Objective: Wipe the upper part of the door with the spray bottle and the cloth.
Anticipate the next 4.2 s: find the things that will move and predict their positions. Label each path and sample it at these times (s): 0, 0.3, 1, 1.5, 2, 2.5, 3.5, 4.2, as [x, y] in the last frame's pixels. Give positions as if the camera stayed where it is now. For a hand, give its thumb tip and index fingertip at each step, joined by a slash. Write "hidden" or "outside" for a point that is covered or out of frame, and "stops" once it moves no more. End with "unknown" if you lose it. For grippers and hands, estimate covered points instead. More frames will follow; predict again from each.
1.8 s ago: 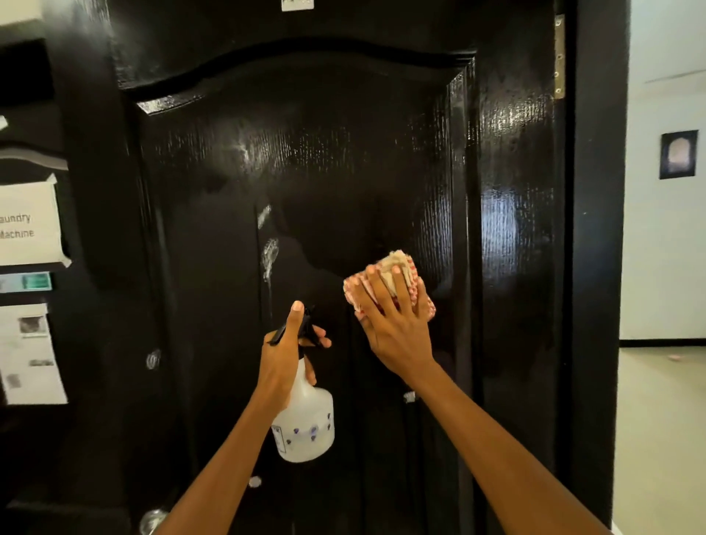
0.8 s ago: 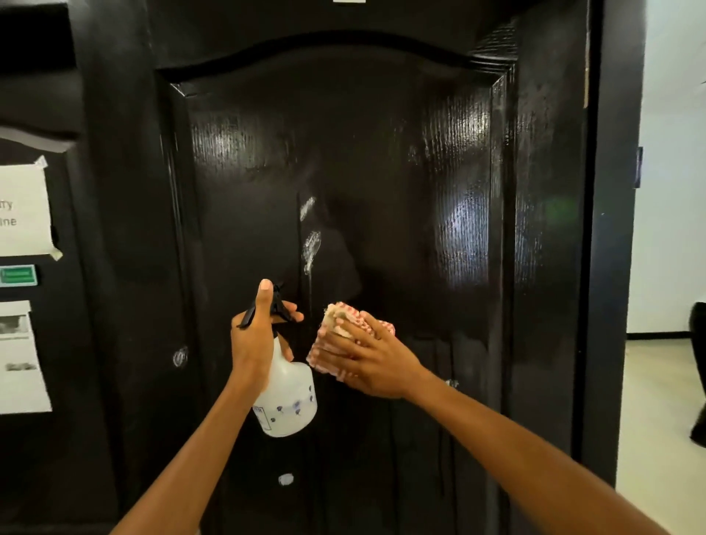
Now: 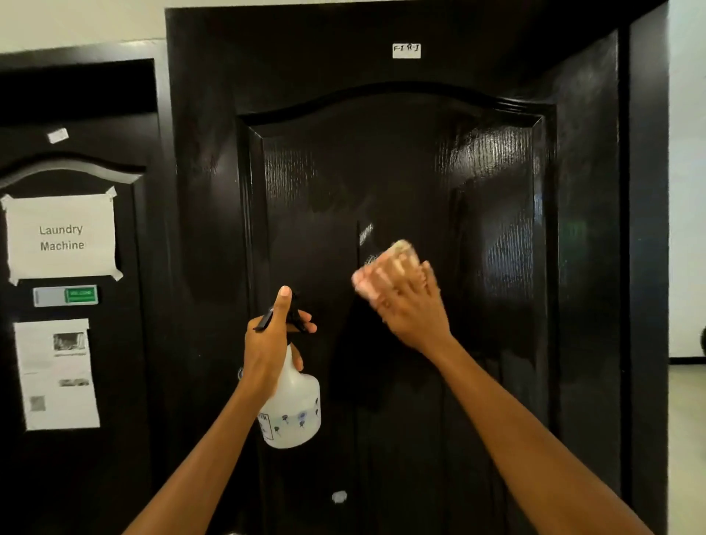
white spray bottle with black trigger: [289, 397] [271, 387] [266, 339] [253, 350] [225, 361] [204, 352] [193, 406] [217, 488]
pink and cream cloth: [386, 274] [352, 298] [360, 273] [382, 218] [285, 281] [300, 199] [272, 311] [342, 334]
left hand: [286, 291]/[308, 321] [269, 281]/[293, 311] [262, 232]/[288, 273] [249, 247]/[275, 281] [220, 255]/[248, 286] [194, 243]/[228, 278] [193, 291]/[222, 324] [214, 363]/[243, 391]
right hand: [381, 302]/[375, 272] [336, 329]/[330, 294] [344, 309]/[337, 278] [358, 236]/[372, 205] [276, 314]/[257, 285] [273, 223]/[278, 191] [261, 345]/[247, 313] [313, 355]/[324, 322]

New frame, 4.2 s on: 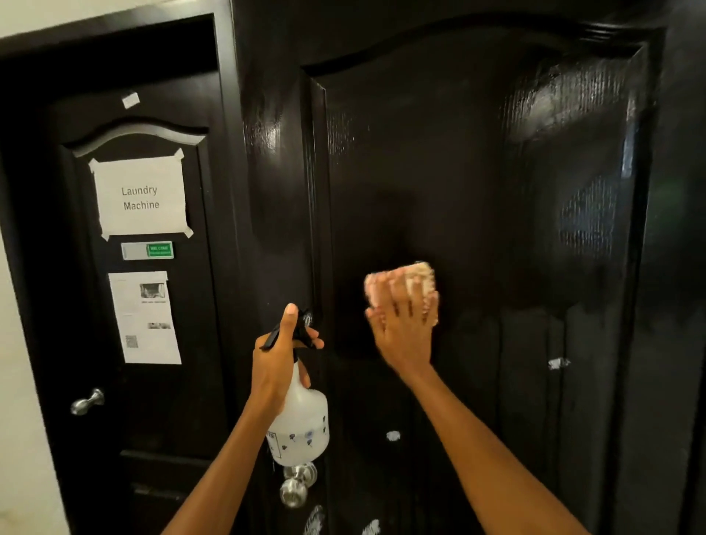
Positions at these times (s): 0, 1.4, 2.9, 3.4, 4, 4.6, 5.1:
white spray bottle with black trigger: [298, 415] [629, 435] [643, 424] [629, 462] [636, 436] [651, 444] [664, 440]
pink and cream cloth: [402, 291] outside [701, 295] [674, 431] [673, 372] [668, 372] [667, 372]
left hand: [291, 308]/[314, 336] [617, 332]/[629, 379] [621, 327]/[624, 356] [605, 362]/[611, 392] [608, 330]/[617, 359] [615, 342]/[628, 369] [621, 334]/[638, 373]
right hand: [372, 310]/[384, 279] [680, 410]/outside [663, 303]/[694, 277] [637, 421]/[680, 413] [643, 381]/[665, 353] [636, 384]/[658, 354] [634, 383]/[658, 354]

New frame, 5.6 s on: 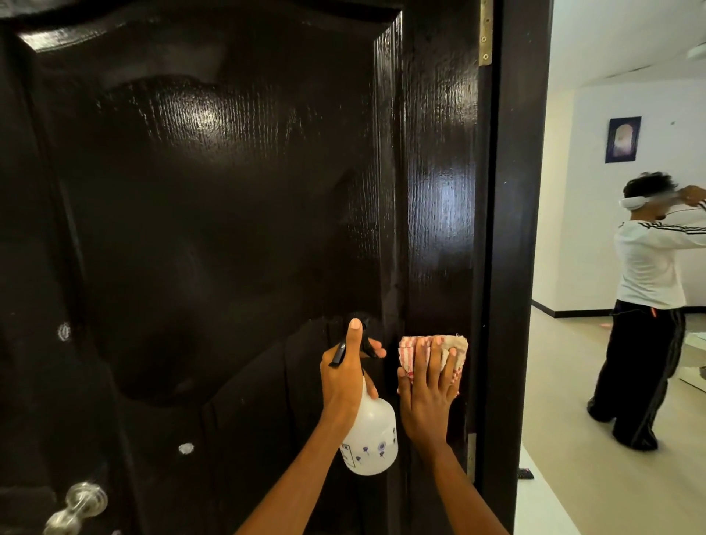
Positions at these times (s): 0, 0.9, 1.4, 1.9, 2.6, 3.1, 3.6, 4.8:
white spray bottle with black trigger: [370, 426] [364, 428] [362, 432] [351, 424] [338, 449] [300, 466] [288, 477] [221, 498]
pink and cream cloth: [432, 360] [432, 358] [431, 359] [415, 327] [414, 401] [388, 306] [365, 399] [324, 354]
left hand: [353, 323]/[378, 352] [344, 325]/[368, 362] [348, 328]/[371, 357] [335, 321]/[359, 345] [325, 346]/[348, 368] [290, 358]/[312, 382] [276, 369]/[301, 392] [212, 386]/[244, 412]
right hand: [406, 370]/[427, 341] [403, 371]/[427, 340] [403, 371]/[428, 340] [388, 347]/[398, 313] [378, 415]/[407, 382] [361, 321]/[374, 289] [363, 429]/[341, 401] [307, 381]/[308, 343]

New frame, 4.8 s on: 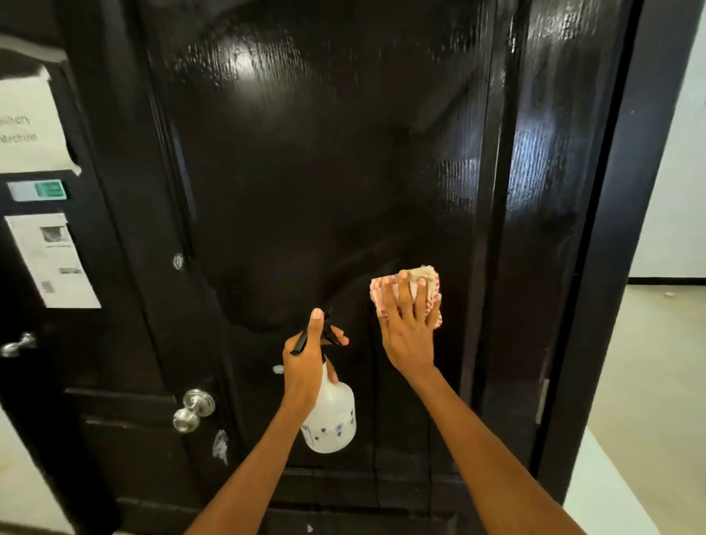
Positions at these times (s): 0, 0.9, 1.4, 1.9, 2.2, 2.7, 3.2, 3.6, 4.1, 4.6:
white spray bottle with black trigger: [329, 406] [273, 406] [250, 400] [235, 392] [243, 384] [193, 413] [166, 405] [157, 416] [129, 401] [114, 420]
pink and cream cloth: [406, 295] [399, 314] [337, 351] [385, 235] [332, 318] [317, 360] [308, 253] [269, 386] [232, 258] [243, 336]
left hand: [316, 312]/[340, 339] [276, 309]/[297, 341] [254, 307]/[277, 335] [234, 299]/[261, 325] [241, 295]/[267, 320] [191, 327]/[217, 351] [164, 318]/[192, 342] [156, 328]/[185, 351] [123, 312]/[156, 335] [113, 326]/[147, 349]
right hand: [388, 318]/[390, 283] [377, 331]/[391, 294] [336, 381]/[307, 361] [349, 240]/[374, 214] [330, 342]/[311, 319] [300, 387]/[296, 352] [286, 270]/[295, 242] [279, 411]/[244, 398] [224, 284]/[209, 252] [254, 361]/[221, 338]

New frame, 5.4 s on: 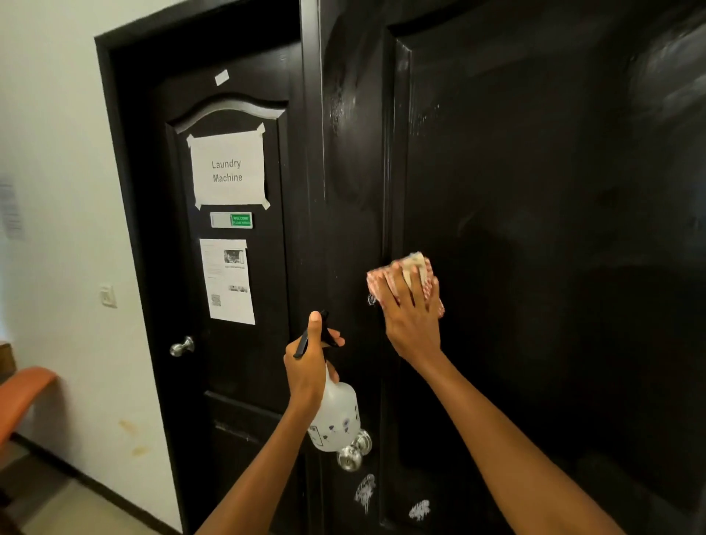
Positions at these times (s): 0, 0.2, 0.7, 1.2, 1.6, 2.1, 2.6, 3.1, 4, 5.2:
white spray bottle with black trigger: [333, 406] [320, 406] [306, 398] [278, 355] [277, 377] [291, 454] [304, 452] [324, 486] outside outside
pink and cream cloth: [404, 282] [366, 256] [362, 285] [338, 310] [357, 212] [363, 406] [396, 289] [409, 418] [597, 458] outside
left hand: [314, 315]/[340, 340] [305, 313]/[329, 339] [298, 303]/[322, 328] [267, 257]/[295, 284] [271, 278]/[297, 302] [295, 359]/[316, 383] [306, 360]/[328, 385] [332, 390]/[350, 419] [435, 463]/[455, 490] outside
right hand: [394, 309]/[386, 274] [353, 284]/[341, 253] [365, 316]/[344, 287] [344, 338]/[317, 322] [344, 236]/[337, 204] [375, 432]/[343, 419] [387, 314]/[387, 282] [421, 447]/[395, 413] [563, 467]/[587, 440] outside

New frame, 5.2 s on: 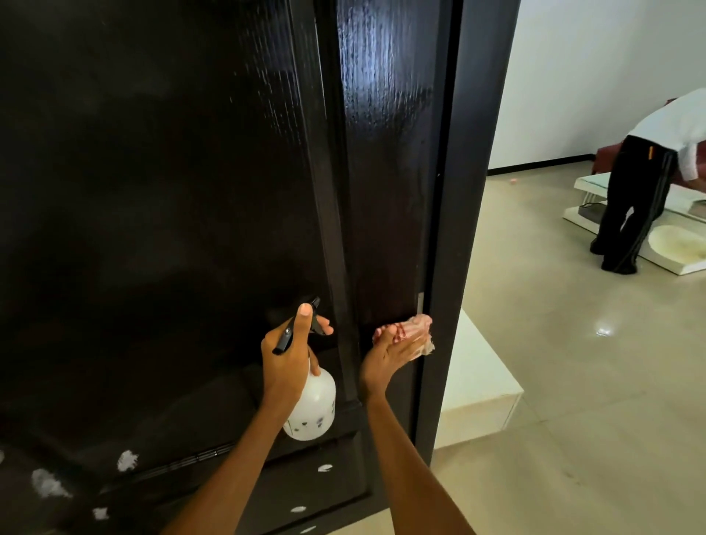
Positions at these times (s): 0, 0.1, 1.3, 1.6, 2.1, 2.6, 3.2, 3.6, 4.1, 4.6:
white spray bottle with black trigger: [311, 395] [307, 391] [313, 463] [319, 478] [305, 492] [289, 506] [285, 493] [292, 499] [258, 506] [280, 522]
pink and cream cloth: [405, 336] [407, 329] [386, 354] [389, 372] [395, 389] [325, 374] [363, 342] [367, 385] [305, 396] [390, 384]
left hand: [303, 309]/[324, 326] [301, 306]/[321, 324] [311, 392]/[330, 400] [310, 424]/[330, 427] [283, 443]/[308, 449] [265, 461]/[291, 452] [265, 450]/[291, 440] [276, 455]/[299, 446] [233, 464]/[260, 450] [267, 474]/[289, 468]
right hand: [395, 322]/[426, 325] [393, 312]/[424, 316] [360, 364]/[381, 341] [368, 380]/[387, 360] [378, 395]/[393, 380] [307, 390]/[311, 368] [337, 353]/[354, 327] [348, 396]/[359, 373] [289, 412]/[288, 397] [369, 392]/[387, 371]

